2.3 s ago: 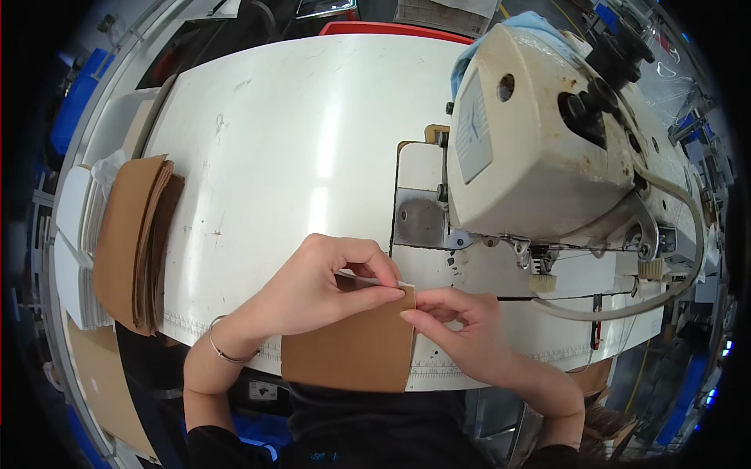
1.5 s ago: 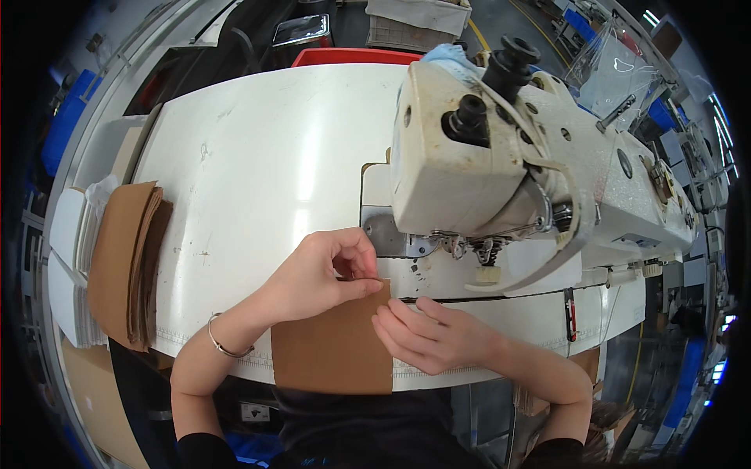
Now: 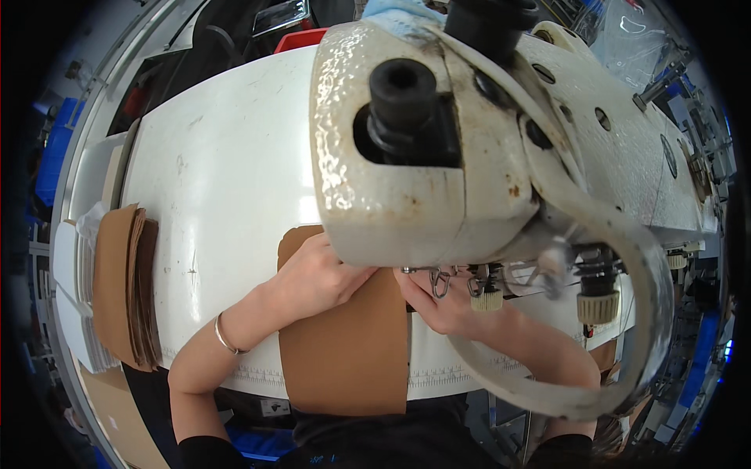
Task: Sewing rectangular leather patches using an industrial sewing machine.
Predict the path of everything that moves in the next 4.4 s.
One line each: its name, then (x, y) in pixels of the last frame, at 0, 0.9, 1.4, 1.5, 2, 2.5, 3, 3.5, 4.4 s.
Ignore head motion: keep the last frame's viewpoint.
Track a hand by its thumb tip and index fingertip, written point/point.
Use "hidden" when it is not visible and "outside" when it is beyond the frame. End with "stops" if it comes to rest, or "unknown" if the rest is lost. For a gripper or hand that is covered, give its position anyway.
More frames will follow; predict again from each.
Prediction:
brown leather patch: (344, 326) (338, 330) (341, 343) (341, 344) (341, 331) (345, 307) (324, 237) (300, 192) (288, 179)
left hand: (371, 270)/(383, 255) (360, 423)/(370, 433) (350, 443)/(352, 444) (353, 442)/(354, 448) (359, 445)/(357, 453) (390, 332)/(403, 288) (390, 331)/(399, 296) (362, 297)/(379, 283) (357, 264)/(382, 243)
right hand: (424, 279)/(408, 262) (393, 423)/(383, 413) (404, 433)/(388, 428) (405, 437)/(390, 432) (404, 445)/(395, 434) (422, 419)/(412, 404) (428, 339)/(416, 333) (430, 293)/(415, 266) (451, 297)/(438, 260)

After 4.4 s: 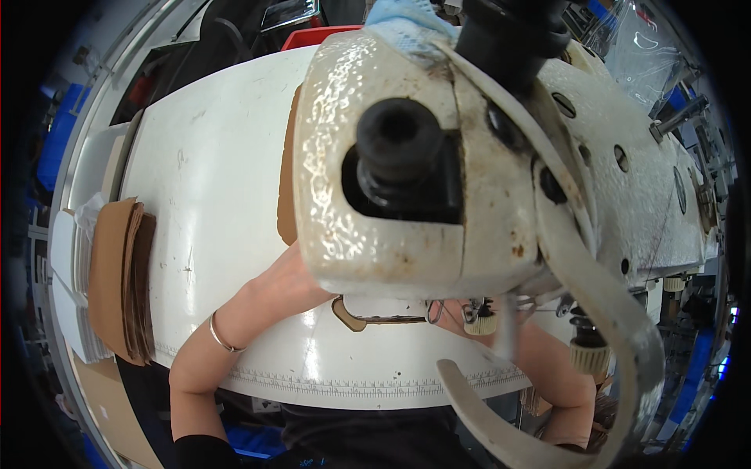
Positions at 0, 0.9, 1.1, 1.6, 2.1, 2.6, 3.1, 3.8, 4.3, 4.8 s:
brown leather patch: (287, 182) (329, 154) (332, 154) (328, 167) (335, 167) (305, 281) (309, 296) (286, 243) (271, 225) (323, 317)
left hand: (353, 271)/(380, 252) (353, 261)/(378, 247) (357, 257)/(382, 243) (362, 259)/(386, 239) (360, 175)/(373, 143) (267, 306)/(241, 276) (308, 316)/(310, 279) (348, 315)/(386, 300) (338, 275)/(368, 259) (379, 303)/(386, 276)
right hand: (445, 310)/(435, 272) (715, 262)/(707, 243) (718, 245)/(710, 234) (724, 229)/(716, 224) (715, 259)/(711, 253) (437, 343)/(416, 328) (427, 362)/(404, 345) (426, 309)/(405, 294) (447, 288)/(454, 298) (437, 293)/(443, 296)

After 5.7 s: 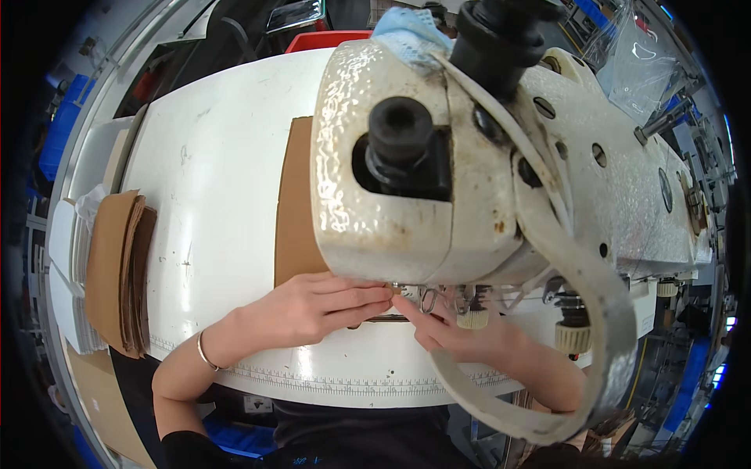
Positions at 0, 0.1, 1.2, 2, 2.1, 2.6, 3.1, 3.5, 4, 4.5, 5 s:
brown leather patch: (299, 211) (299, 203) (282, 262) (277, 202) (284, 199) (292, 193) (285, 339) (460, 416) (569, 379) (571, 398) (571, 398)
left hand: (344, 326)/(382, 306) (340, 316)/(381, 296) (366, 312)/(375, 286) (341, 263)/(355, 257) (345, 261)/(358, 255) (351, 257)/(377, 240) (273, 349)/(255, 308) (317, 382)/(325, 365) (312, 352)/(322, 331) (338, 369)/(350, 354) (448, 333)/(472, 320)
right hand: (427, 323)/(405, 307) (431, 309)/(412, 296) (425, 295)/(419, 288) (430, 291)/(428, 287) (431, 294)/(418, 281) (439, 293)/(441, 291) (360, 428)/(347, 411) (462, 434)/(484, 406) (567, 389)/(578, 387) (588, 373)/(598, 365) (537, 279)/(539, 268)

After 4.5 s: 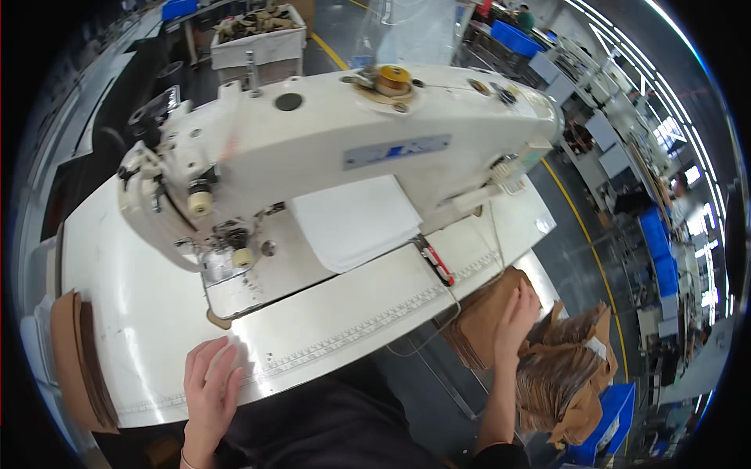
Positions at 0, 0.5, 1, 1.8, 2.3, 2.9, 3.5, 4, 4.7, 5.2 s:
brown leather patch: (68, 358) (68, 358) (68, 358) (68, 358) (68, 358) (68, 358) (68, 358) (68, 358) (61, 364) (170, 448)
thin white lining sheet: (354, 220) (354, 220) (346, 231) (349, 230) (356, 235) (356, 228) (363, 319) (217, 348) (214, 327) (214, 327)
left hand: (238, 371)/(236, 350) (294, 304)/(300, 283) (308, 289)/(320, 264) (322, 273)/(333, 248) (330, 241)/(339, 221) (324, 249)/(332, 238) (340, 225)/(343, 199) (150, 374)/(144, 364) (84, 392)/(75, 382) (158, 430)/(132, 399)
right hand: (503, 295)/(510, 283) (364, 235)/(359, 226) (361, 242)/(359, 236) (352, 234)/(351, 226) (355, 215)/(351, 216) (366, 193)/(358, 182) (372, 392)/(372, 373) (240, 391)/(215, 343) (141, 390)/(140, 379) (185, 446)/(170, 426)

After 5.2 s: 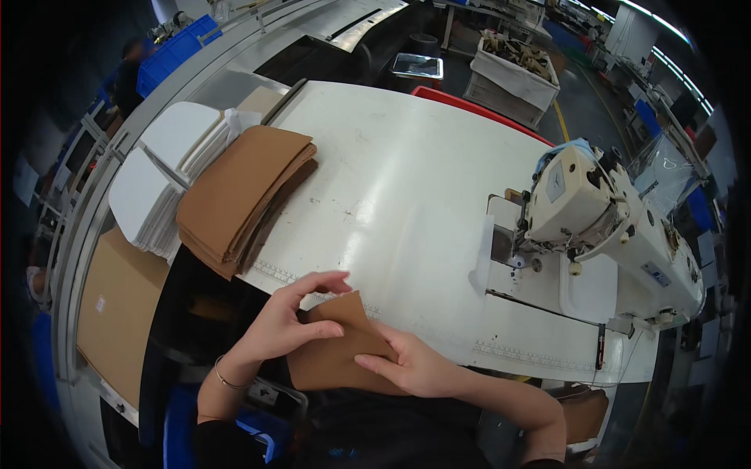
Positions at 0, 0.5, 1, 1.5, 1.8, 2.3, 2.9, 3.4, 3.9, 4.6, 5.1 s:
brown leather patch: (334, 348) (396, 308) (422, 308) (442, 301) (444, 301) (446, 304) (448, 303) (451, 302) (455, 299) (457, 296) (463, 296)
thin white lining sheet: (428, 287) (428, 287) (467, 295) (473, 288) (477, 289) (478, 294) hidden hidden hidden hidden (442, 399)
left hand: (344, 326)/(340, 280) (419, 221)/(413, 220) (467, 259)/(464, 255) (478, 276)/(477, 273) (484, 275)/(481, 273) (485, 279)/(485, 277) (494, 266)/(494, 264) (473, 280)/(489, 271) (482, 267)/(495, 258) (440, 388)/(447, 386) (445, 389)/(459, 390)
right hand: (359, 357)/(344, 328) (415, 394)/(394, 382) (450, 393)/(460, 397) (485, 297)/(478, 293) (487, 296)/(480, 292) (489, 296)/(477, 295) (500, 311)/(496, 297) (505, 297)/(501, 287) (516, 283)/(510, 271) (467, 393)/(470, 375) (470, 390)/(473, 375)

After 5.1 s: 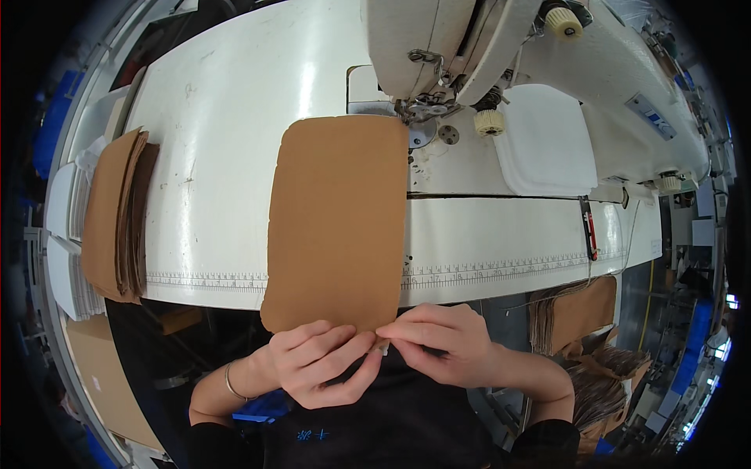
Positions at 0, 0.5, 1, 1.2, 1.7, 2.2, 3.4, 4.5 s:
brown leather patch: (337, 220) (340, 229) (340, 228) (339, 228) (342, 221) (344, 187) (307, 82) hidden
left hand: (359, 352)/(372, 354) (350, 361)/(351, 361) (356, 368)/(352, 374) (361, 360)/(368, 356) (358, 284)/(365, 253) (393, 228)/(401, 178) (351, 171)/(368, 158) (353, 167)/(378, 151)
right hand: (397, 345)/(385, 331) (407, 344)/(391, 328) (411, 364)/(395, 353) (408, 366)/(400, 349) (417, 360)/(409, 340) (429, 317)/(419, 293) (442, 178)/(425, 160) (436, 204)/(419, 192)

